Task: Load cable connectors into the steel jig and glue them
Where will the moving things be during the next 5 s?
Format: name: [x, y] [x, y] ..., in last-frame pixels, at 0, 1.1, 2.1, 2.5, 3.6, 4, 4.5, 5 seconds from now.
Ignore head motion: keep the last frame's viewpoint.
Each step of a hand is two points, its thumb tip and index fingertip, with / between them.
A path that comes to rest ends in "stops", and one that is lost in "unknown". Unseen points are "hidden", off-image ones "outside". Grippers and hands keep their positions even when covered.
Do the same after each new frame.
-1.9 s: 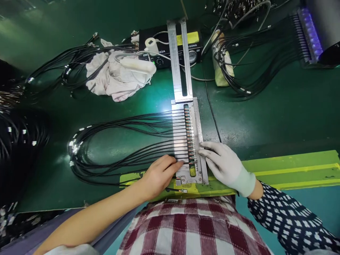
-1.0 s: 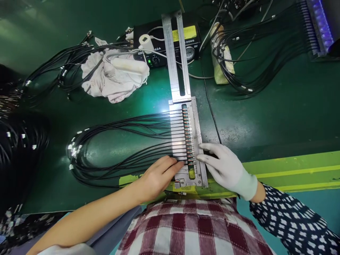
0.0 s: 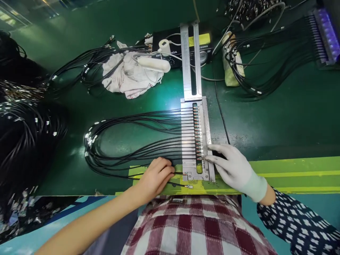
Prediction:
black cable with metal connector: [177, 174] [186, 164] hidden hidden hidden hidden hidden hidden
black cable with metal connector: [180, 185] [180, 185] [188, 167] [188, 167] hidden hidden hidden hidden
bundle of black cables with white tags: [267, 75] [267, 75] [267, 75] [267, 75] [267, 75] [267, 75] [275, 60] [312, 82]
left hand: [172, 173]/[175, 170] [176, 168]/[189, 163] [177, 171]/[187, 168] [178, 173]/[189, 168] [184, 182]/[192, 179] unknown
right hand: [217, 161]/[206, 158] [219, 166]/[206, 163] [216, 165]/[207, 160] [217, 164]/[206, 160] [204, 160]/[200, 139] [205, 155]/[200, 136] [237, 85]/[248, 69] outside

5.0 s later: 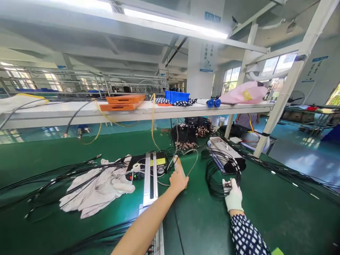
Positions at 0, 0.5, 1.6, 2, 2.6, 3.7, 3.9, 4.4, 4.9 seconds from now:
bundle of black cables with white tags: [220, 181] [210, 167] [194, 172] stops
tape-wrapped cylindrical holder: [180, 172] [116, 214] [184, 232] [184, 174] stops
glue dispensing syringe: [176, 159] [149, 139] [246, 189] [229, 195] [181, 198] [173, 213] stops
left hand: [189, 177]/[181, 166] [91, 253]/[98, 202] [176, 244]/[183, 207] [194, 184]/[186, 170] [142, 209]/[142, 205] [140, 211]/[140, 211] stops
right hand: [231, 172]/[232, 170] [213, 169]/[215, 164] [246, 184]/[234, 182] [227, 190]/[217, 188] [161, 202]/[164, 199] [156, 217]/[155, 210] stops

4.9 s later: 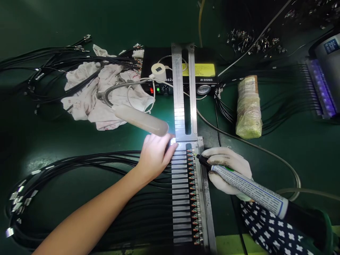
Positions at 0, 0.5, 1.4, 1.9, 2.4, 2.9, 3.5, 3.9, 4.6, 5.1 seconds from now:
glue dispensing syringe: [257, 195] [257, 193] [255, 189] [259, 197] [260, 199] [260, 199] [258, 196] [261, 210] [262, 210] [263, 207]
right hand: [209, 171]/[209, 164] [209, 170]/[209, 163] [209, 167]/[209, 161] [209, 174]/[210, 166] [210, 175]/[209, 167] [210, 175]/[210, 168] [210, 174]/[210, 165] [211, 183]/[211, 175] stops

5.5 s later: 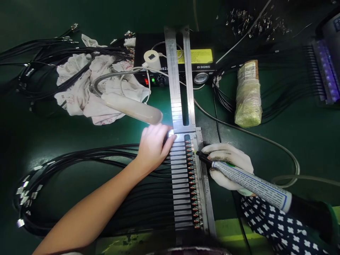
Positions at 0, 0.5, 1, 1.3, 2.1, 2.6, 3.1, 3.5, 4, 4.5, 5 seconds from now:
glue dispensing syringe: [259, 189] [264, 205] [261, 200] [264, 202] [262, 198] [263, 212] [265, 211] [265, 211] [271, 217] [266, 219] [266, 219]
right hand: [207, 169]/[208, 160] [211, 178]/[211, 169] [209, 176]/[209, 167] [210, 177]/[210, 170] [209, 174]/[209, 165] [210, 182]/[210, 175] [211, 181]/[210, 174] [211, 182]/[211, 174] [213, 185]/[213, 176] [210, 188]/[211, 179] [213, 191]/[212, 182]

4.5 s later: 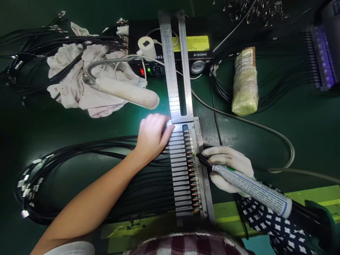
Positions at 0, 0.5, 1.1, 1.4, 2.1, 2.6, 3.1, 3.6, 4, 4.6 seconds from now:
glue dispensing syringe: [260, 195] [260, 196] [256, 190] [266, 202] [262, 201] [261, 200] [260, 199] [263, 203] [263, 211] [264, 211]
right hand: [209, 172]/[209, 164] [211, 175]/[210, 166] [212, 170]/[211, 165] [215, 178]/[215, 171] [213, 180]/[212, 174] [213, 180]/[211, 173] [211, 178]/[210, 171] [213, 179]/[213, 172] [213, 186]/[212, 178] [213, 185]/[211, 178]

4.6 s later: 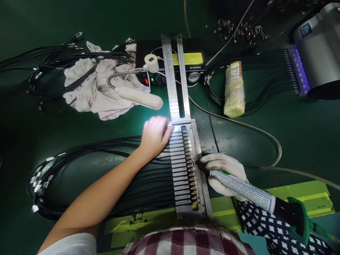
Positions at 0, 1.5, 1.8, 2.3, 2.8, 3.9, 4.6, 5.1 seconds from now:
glue dispensing syringe: [250, 193] [250, 199] [251, 200] [251, 202] [250, 198] [254, 209] [253, 207] [254, 217]
right hand: [208, 177]/[206, 169] [208, 181]/[207, 174] [209, 181]/[207, 174] [210, 182]/[208, 175] [208, 181]/[207, 172] [210, 188]/[209, 181] [209, 186]/[209, 178] [210, 193]/[209, 186]

